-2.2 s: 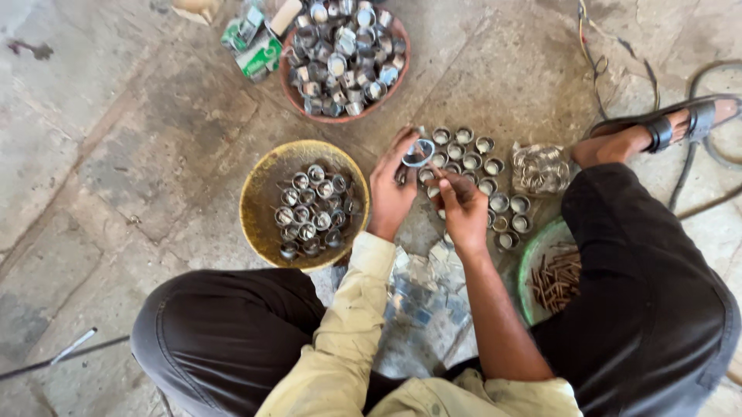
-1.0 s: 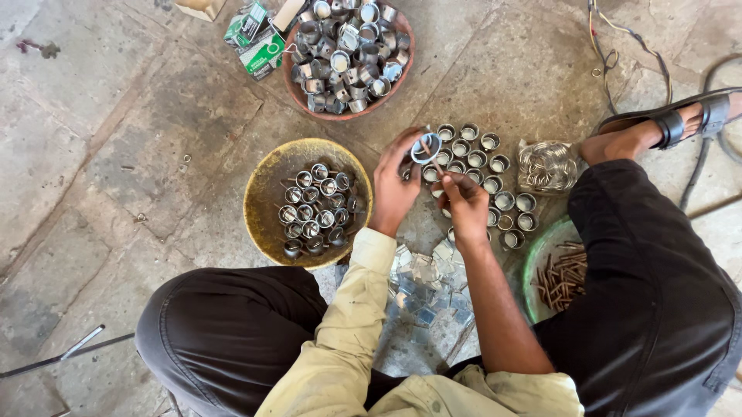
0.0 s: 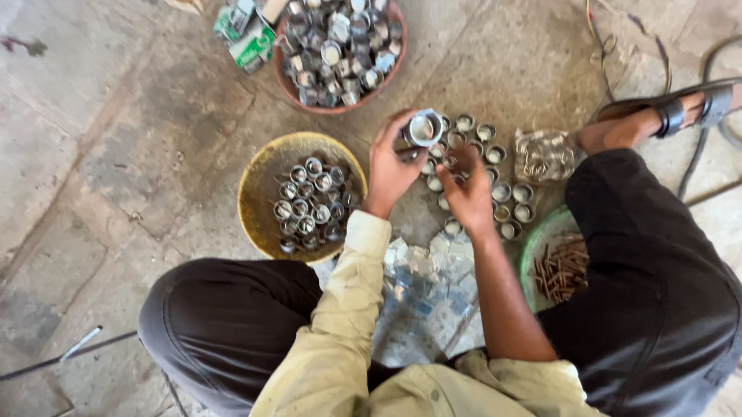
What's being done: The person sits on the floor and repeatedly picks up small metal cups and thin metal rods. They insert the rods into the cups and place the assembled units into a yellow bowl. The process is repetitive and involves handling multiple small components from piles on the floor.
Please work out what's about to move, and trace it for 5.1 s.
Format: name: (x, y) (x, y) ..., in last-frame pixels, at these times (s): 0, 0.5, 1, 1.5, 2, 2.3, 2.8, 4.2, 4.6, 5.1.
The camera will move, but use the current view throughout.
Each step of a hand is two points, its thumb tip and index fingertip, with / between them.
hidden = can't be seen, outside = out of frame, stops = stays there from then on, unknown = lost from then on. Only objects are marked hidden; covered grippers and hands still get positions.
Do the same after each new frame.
small metal cup: (424, 127) (427, 140) (454, 167) (459, 172) (435, 178) (434, 178) (428, 178) (414, 162) (411, 159) (416, 156)
thin copper-colored rod: (419, 131) hidden hidden hidden hidden hidden hidden (439, 171) (429, 172) (430, 164)
left hand: (427, 151)/(418, 114) (426, 162)/(427, 122) (453, 185)/(457, 149) (454, 193)/(459, 177) (438, 194)/(436, 181) (439, 193)/(437, 181) (440, 191)/(433, 180) (428, 177)/(416, 169) (421, 173)/(414, 163) (424, 172)/(404, 145)
right hand: (440, 171)/(456, 144) (451, 168)/(435, 140) (468, 191)/(465, 174) (468, 187)/(464, 173) (476, 185)/(481, 183) (467, 195)/(480, 197) (476, 182)/(482, 186) (454, 182)/(454, 175) (447, 178)/(449, 175) (443, 184)/(438, 168)

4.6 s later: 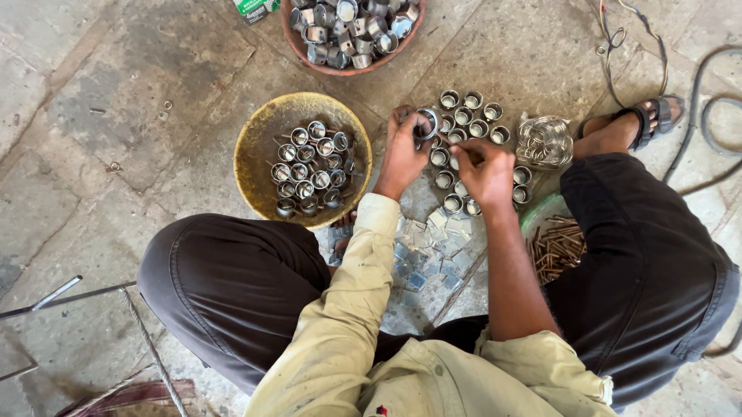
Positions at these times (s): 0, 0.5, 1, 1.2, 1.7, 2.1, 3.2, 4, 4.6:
small metal cup: (424, 123) (432, 119) (430, 122) (432, 124) (427, 137) (368, 156) (267, 189) stops
small metal cup: (407, 139) (407, 139) (407, 139) (407, 139) (407, 139) (407, 139) (407, 139) (415, 137) (396, 97)
left hand: (431, 140)/(426, 128) (436, 137)/(419, 107) (433, 140)/(429, 104) (434, 140)/(431, 105) (432, 152)/(426, 121) (312, 172)/(285, 160) (408, 154)/(413, 144) (413, 149)/(406, 145) (411, 117)/(384, 80)
right hand: (459, 145)/(461, 142) (452, 152)/(448, 135) (449, 150)/(450, 147) (449, 150)/(450, 147) (437, 151)/(443, 154) (405, 170)/(404, 169) (546, 216)/(572, 226) (502, 152)/(505, 146) (458, 132)/(455, 129)

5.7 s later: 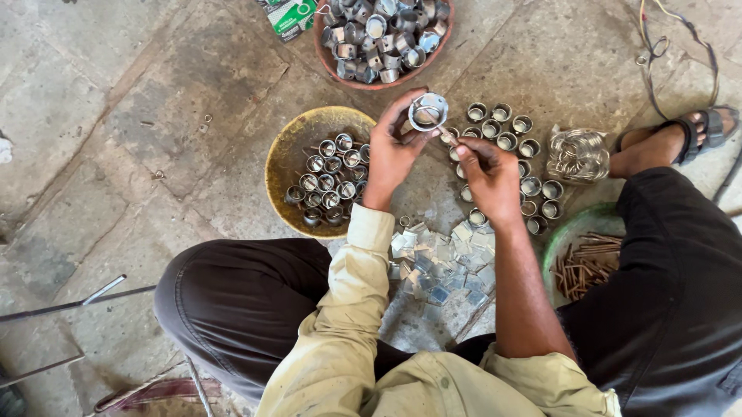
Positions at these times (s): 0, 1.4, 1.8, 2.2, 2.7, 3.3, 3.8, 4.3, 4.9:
small metal cup: (428, 111) hidden hidden (298, 159) stops
small metal cup: (450, 136) (450, 136) (450, 136) (450, 136) (437, 144) (428, 167) (435, 124) (436, 136) (440, 137)
thin copper-colored rod: hidden hidden hidden hidden hidden hidden (473, 142) (501, 148) (473, 143)
left hand: (438, 132)/(424, 92) (294, 147)/(302, 126) (291, 152)/(298, 143) (405, 145)/(413, 134) (436, 155)/(443, 146) (433, 171)/(421, 159) (435, 136)/(429, 110) (447, 147)/(436, 120) (448, 145)/(442, 121)
right hand: (460, 151)/(458, 143) (461, 157)/(460, 155) (528, 162)/(534, 159) (608, 241)/(637, 259) (596, 248)/(617, 268) (573, 181)/(581, 180) (487, 143)/(484, 143) (493, 142)/(491, 148) (495, 141)/(489, 151)

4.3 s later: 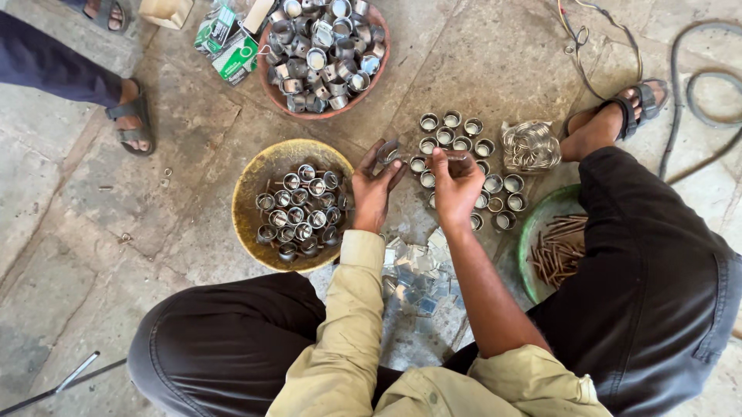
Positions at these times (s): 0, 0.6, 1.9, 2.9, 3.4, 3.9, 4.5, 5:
small metal cup: (387, 155) (391, 155) (368, 154) (371, 142) (374, 143) (404, 167) (277, 164) (269, 170)
thin copper-colored rod: (446, 156) (422, 155) (394, 162) (388, 157) (390, 157) (404, 170) hidden hidden
left hand: (397, 164)/(383, 140) (397, 162)/(389, 140) (379, 164)/(362, 139) (379, 158)/(361, 127) (381, 158)/(364, 126) (405, 180)/(388, 148) (288, 160)/(258, 163) (287, 167)/(247, 169)
right hand: (437, 152)/(437, 158) (442, 150)/(439, 160) (410, 167)/(409, 160) (402, 171)/(395, 166) (403, 170)/(394, 164) (409, 176)/(412, 176) (449, 175)/(448, 171) (578, 195)/(589, 194)

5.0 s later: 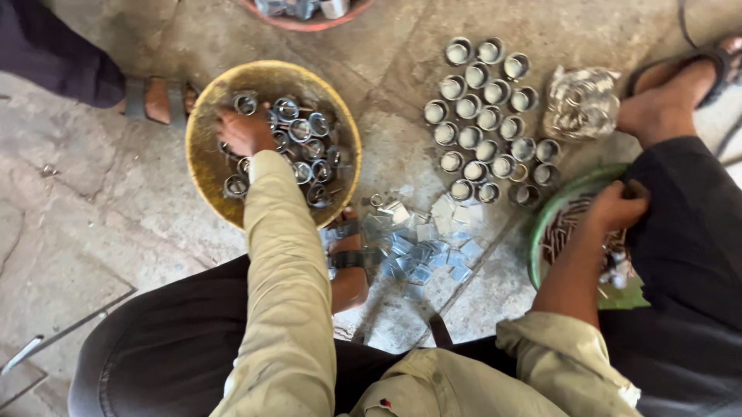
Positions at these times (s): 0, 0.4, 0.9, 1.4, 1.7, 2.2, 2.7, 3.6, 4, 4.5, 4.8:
small metal cup: (436, 111) (436, 111) (418, 115) (447, 95) (422, 108) (418, 118) (405, 149) (403, 134) (418, 139) (413, 146) (411, 146)
thin copper-colored rod: hidden hidden hidden (480, 135) (461, 148) (484, 149) (455, 147) (448, 154) (445, 149) (434, 146) (432, 149)
left hand: (269, 107)/(216, 109) (424, 121)/(431, 95) (433, 122)/(427, 115) (453, 122)/(440, 77) (437, 138)/(415, 90) (437, 144)/(410, 103) (409, 187)/(406, 112) (426, 160)/(401, 99) (442, 163)/(416, 101) (438, 166)/(399, 109) (432, 161)/(404, 113)
right hand: (625, 177)/(638, 177) (585, 198)/(592, 214) (605, 193)/(602, 202) (493, 158)/(487, 150) (483, 166)/(472, 171) (499, 169)/(502, 159) (484, 162)/(481, 154) (483, 167)/(474, 169) (472, 168)/(477, 162) (455, 174)/(455, 157) (453, 171)/(453, 167)

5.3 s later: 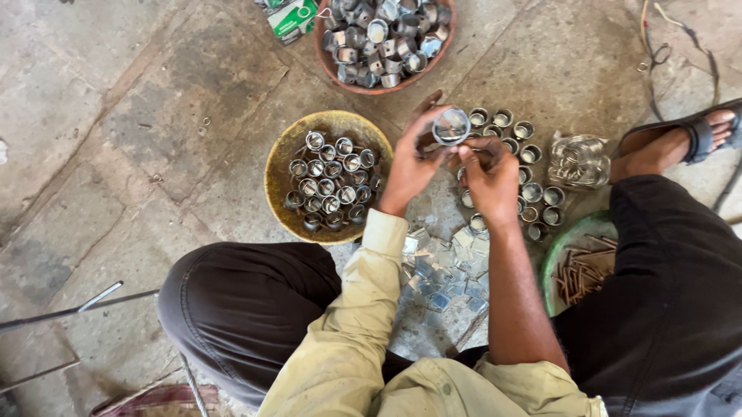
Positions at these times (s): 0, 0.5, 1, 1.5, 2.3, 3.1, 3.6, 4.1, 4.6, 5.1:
small metal cup: (450, 126) (422, 165) (329, 122) (327, 127) (340, 126) stops
thin copper-colored rod: (454, 134) (433, 175) hidden hidden hidden hidden hidden hidden hidden hidden
small metal cup: (465, 175) (465, 175) (465, 175) (465, 175) (449, 180) (446, 128) (444, 117) (445, 119) (458, 126) (446, 123)
left hand: (455, 149)/(448, 108) (433, 174)/(423, 155) (340, 131)/(315, 118) (344, 140)/(312, 121) (448, 184)/(447, 179) (449, 137)/(442, 112) (457, 132)/(446, 102) (460, 135)/(447, 102) (457, 141)/(465, 105) (459, 141)/(447, 108)
right hand: (464, 152)/(466, 149) (445, 185)/(446, 182) (466, 173)/(464, 172) (561, 193)/(571, 193) (586, 211)/(591, 213) (485, 148)/(471, 159) (489, 143)/(475, 155) (489, 146)/(485, 152) (487, 156)/(488, 142) (474, 151)/(469, 149)

